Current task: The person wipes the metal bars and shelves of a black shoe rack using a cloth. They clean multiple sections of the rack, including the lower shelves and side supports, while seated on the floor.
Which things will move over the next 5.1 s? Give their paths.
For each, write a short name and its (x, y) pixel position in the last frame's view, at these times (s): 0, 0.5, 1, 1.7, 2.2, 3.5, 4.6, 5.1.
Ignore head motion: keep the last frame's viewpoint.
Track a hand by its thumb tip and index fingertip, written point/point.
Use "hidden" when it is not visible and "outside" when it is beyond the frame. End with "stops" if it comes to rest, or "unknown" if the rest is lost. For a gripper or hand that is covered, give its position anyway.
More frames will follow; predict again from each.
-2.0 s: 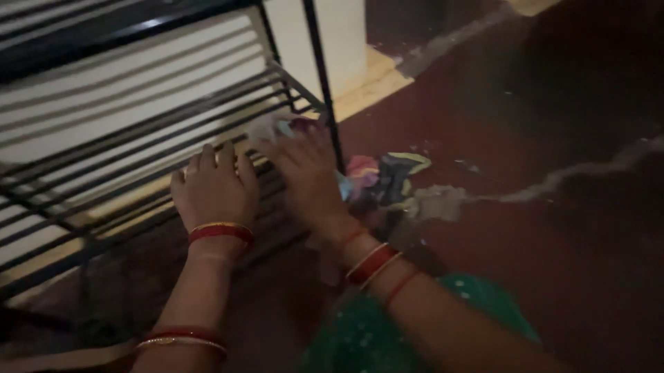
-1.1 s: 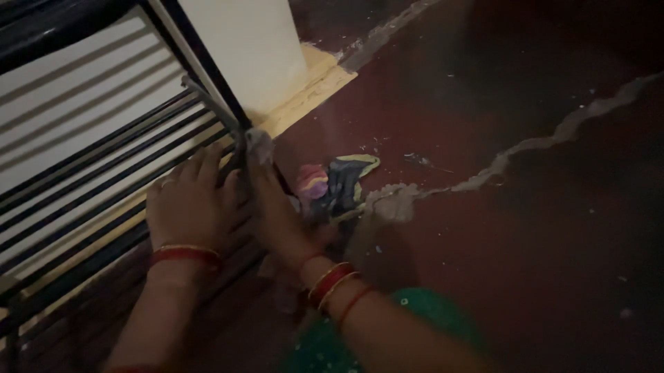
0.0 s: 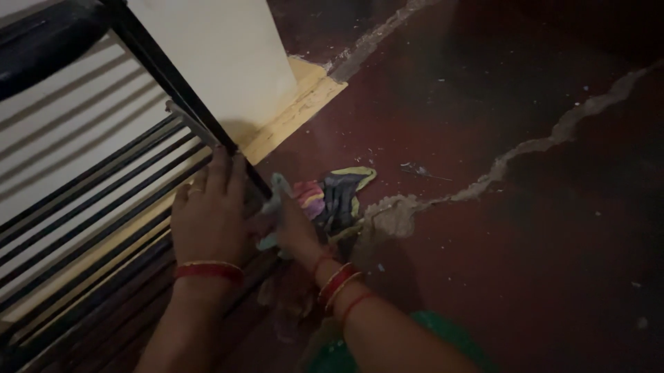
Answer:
pale blue and pink cloth: (270, 212) (258, 199) (271, 219) (219, 267) (188, 283) (120, 330) outside (46, 368)
left hand: (260, 210)/(240, 154) (237, 194)/(227, 151) (226, 249)/(234, 215) (202, 334)/(179, 306) (180, 341)/(159, 315) outside outside outside
right hand: (265, 221)/(276, 182) (260, 232)/(258, 182) (247, 262)/(240, 244) (225, 308)/(196, 300) (193, 342)/(156, 317) (137, 370)/(92, 353) outside outside

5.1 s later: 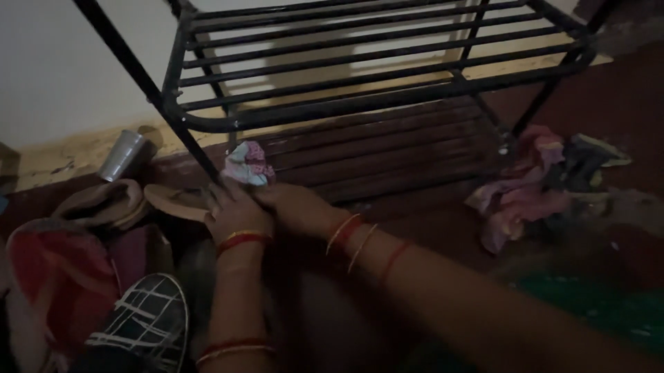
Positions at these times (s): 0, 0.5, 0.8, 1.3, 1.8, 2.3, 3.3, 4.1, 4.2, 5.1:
pale blue and pink cloth: (249, 166) (282, 169) (278, 177) (200, 94) (205, 76) (210, 54) (344, 68) (417, 65) (421, 68) (385, 86)
left hand: (258, 195)/(208, 172) (255, 175)/(251, 163) (262, 193)/(244, 177) (196, 129)/(131, 98) (164, 97)/(132, 69) (178, 98)/(158, 79) (273, 148)/(231, 89) (290, 174)/(260, 87) (296, 172)/(261, 85) (297, 137)/(290, 82)
right hand: (264, 216)/(248, 198) (297, 169)/(278, 142) (276, 215)/(262, 202) (206, 120)/(196, 126) (184, 141)/(161, 123) (192, 114)/(168, 91) (363, 122)/(318, 87) (424, 116)/(400, 85) (406, 118)/(391, 84) (335, 125)/(318, 92)

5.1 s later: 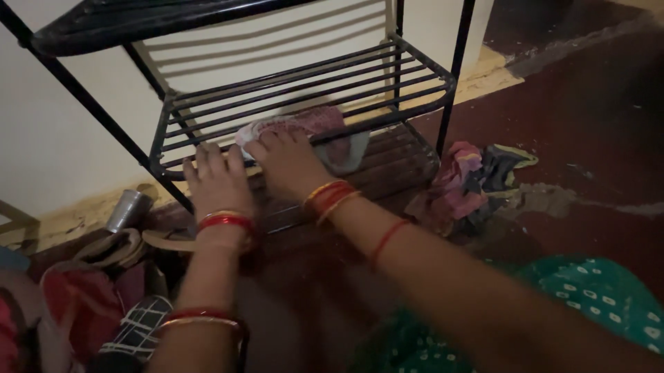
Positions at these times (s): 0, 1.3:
pale blue and pink cloth: (304, 133) (362, 141)
left hand: (241, 181)/(228, 140) (240, 180)/(207, 149)
right hand: (269, 168)/(251, 144) (329, 114)/(341, 110)

